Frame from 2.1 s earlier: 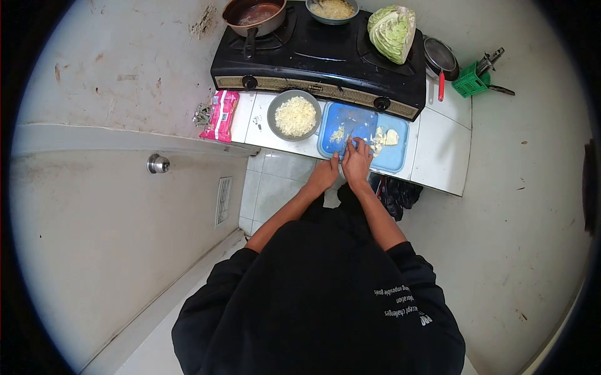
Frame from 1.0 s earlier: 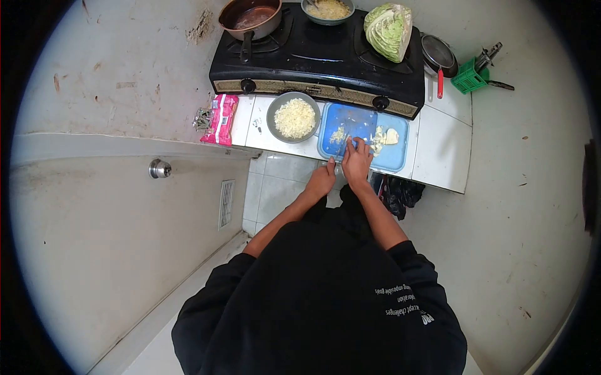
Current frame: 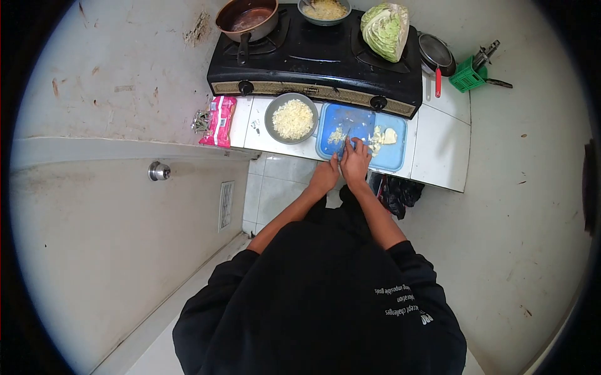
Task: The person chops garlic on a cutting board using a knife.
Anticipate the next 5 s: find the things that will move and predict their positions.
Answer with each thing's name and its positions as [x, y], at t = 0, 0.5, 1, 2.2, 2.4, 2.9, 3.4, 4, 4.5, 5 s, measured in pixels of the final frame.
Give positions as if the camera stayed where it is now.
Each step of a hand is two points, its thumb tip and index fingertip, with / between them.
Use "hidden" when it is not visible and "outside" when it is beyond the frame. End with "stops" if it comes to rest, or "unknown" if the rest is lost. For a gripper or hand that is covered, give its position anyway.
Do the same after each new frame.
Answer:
right hand: [346, 150]/[349, 138] [346, 151]/[348, 140] [364, 143]/[365, 134] [350, 142]/[351, 137] [352, 143]/[353, 139] [358, 144]/[357, 138] [349, 147]/[345, 141] [343, 151]/[345, 142] stops

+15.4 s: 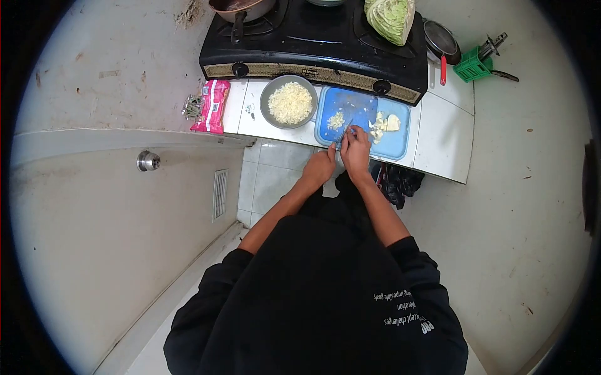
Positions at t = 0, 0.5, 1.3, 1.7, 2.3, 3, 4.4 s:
small garlic piece: hidden hidden [370, 122] [359, 121] [349, 128] stops
right hand: [346, 137]/[348, 130] [368, 135]/[369, 125] [369, 128]/[369, 122] [362, 126]/[361, 117] [353, 133]/[351, 127] [349, 134]/[348, 131] [349, 134]/[349, 131]

